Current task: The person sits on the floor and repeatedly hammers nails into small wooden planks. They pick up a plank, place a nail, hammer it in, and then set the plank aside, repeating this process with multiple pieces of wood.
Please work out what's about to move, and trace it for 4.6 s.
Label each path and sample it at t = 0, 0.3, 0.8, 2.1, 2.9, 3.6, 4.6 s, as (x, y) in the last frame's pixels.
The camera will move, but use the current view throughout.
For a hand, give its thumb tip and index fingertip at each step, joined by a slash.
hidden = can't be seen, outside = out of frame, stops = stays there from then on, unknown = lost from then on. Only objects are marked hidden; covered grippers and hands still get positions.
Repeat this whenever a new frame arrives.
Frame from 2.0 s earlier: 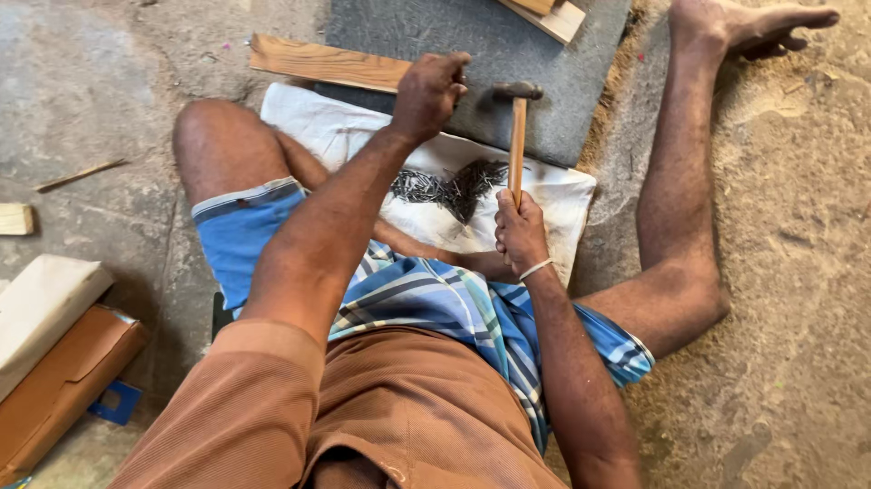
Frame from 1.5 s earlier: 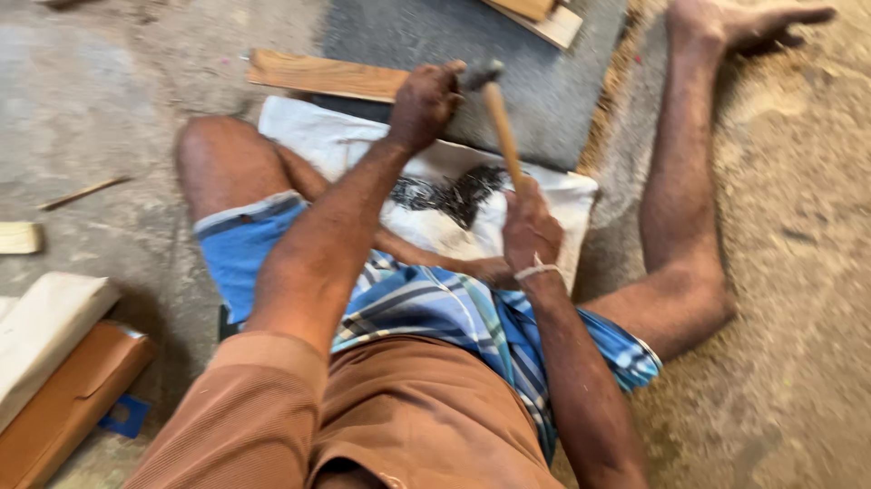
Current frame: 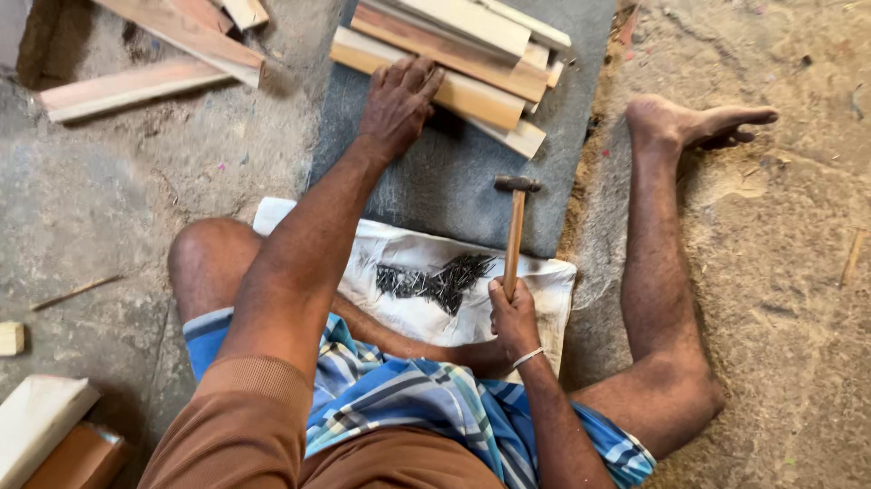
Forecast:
hammer with wooden handle: (514, 234) (516, 234) (510, 249) (495, 246) (482, 222) (476, 224) (480, 244)
yellow two-tone wooden plank: (429, 79) (427, 84) (363, 209) (334, 183) (329, 177) (333, 186) (350, 179)
left hand: (434, 111)/(438, 65) (413, 103)/(426, 67) (362, 229)/(362, 217) (404, 200)/(407, 191) (432, 185)/(433, 163) (413, 189)/(426, 158) (423, 248)/(424, 249)
right hand: (490, 281)/(493, 286) (491, 283)/(493, 287) (493, 296)/(495, 308) (474, 293)/(479, 298) (480, 284)/(497, 272) (483, 285)/(496, 280) (479, 292)/(480, 304)

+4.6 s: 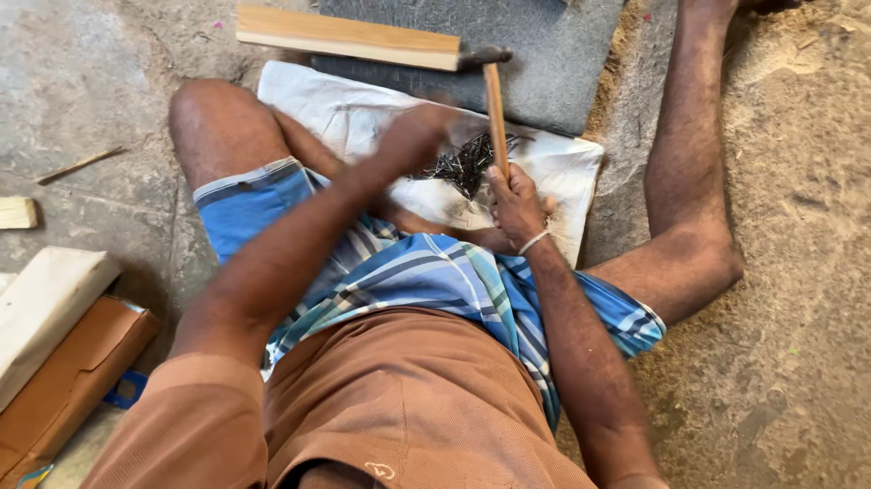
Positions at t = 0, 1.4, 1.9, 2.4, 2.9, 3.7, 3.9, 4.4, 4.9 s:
hammer with wooden handle: (495, 113) (508, 84) (560, 84) (542, 116) (533, 123) (537, 118) (535, 121) (499, 130) (511, 124)
yellow two-tone wooden plank: (348, 38) (324, 38) (325, 37) (350, 44) hidden hidden hidden hidden hidden
light tan wooden plank: outside outside outside outside outside (348, 13) (356, 67) (342, 56) (342, 56)
left hand: (431, 125)/(432, 127) (446, 56)/(440, 10) (438, 69)/outside (408, 74)/(424, 31) unknown
right hand: (492, 167)/(493, 182) (503, 159)/(514, 153) (531, 163)/(548, 150) (524, 176)/(528, 179) (512, 175)/(511, 185) (514, 169)/(514, 182) (516, 171)/(512, 185) (486, 183)/(490, 195) (497, 178)/(501, 189)

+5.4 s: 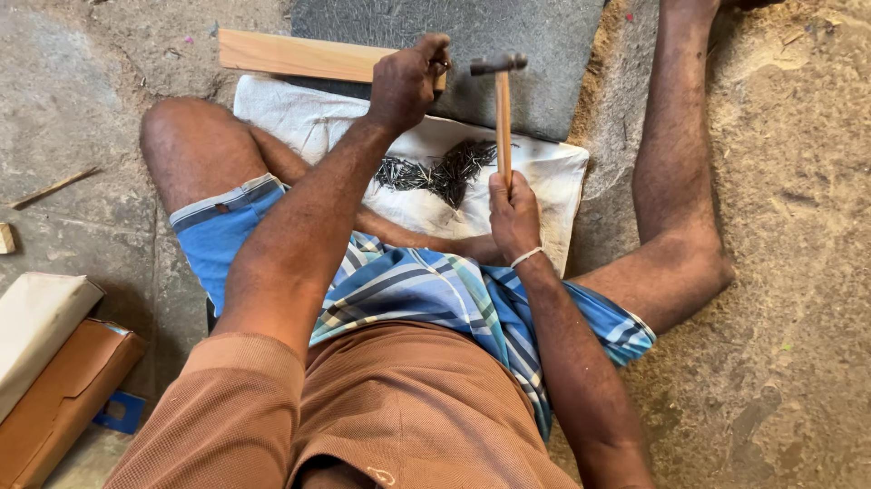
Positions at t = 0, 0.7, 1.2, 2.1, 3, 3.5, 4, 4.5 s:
hammer with wooden handle: (504, 122) (565, 137) (539, 132) (541, 119) (574, 114) (580, 94) (580, 83) (550, 86)
light tan wooden plank: (331, 60) (329, 44) (337, 40) stops
left hand: (441, 57)/(443, 43) (425, 48)/(430, 8) outside outside outside outside outside (468, 110)/(474, 96)
right hand: (492, 173)/(494, 188) (518, 180)/(535, 164) (518, 187)/(519, 202) (515, 172)/(519, 174) (542, 162)/(547, 162) (542, 130)/(551, 129) (544, 135)/(554, 133) (520, 134)/(524, 138)

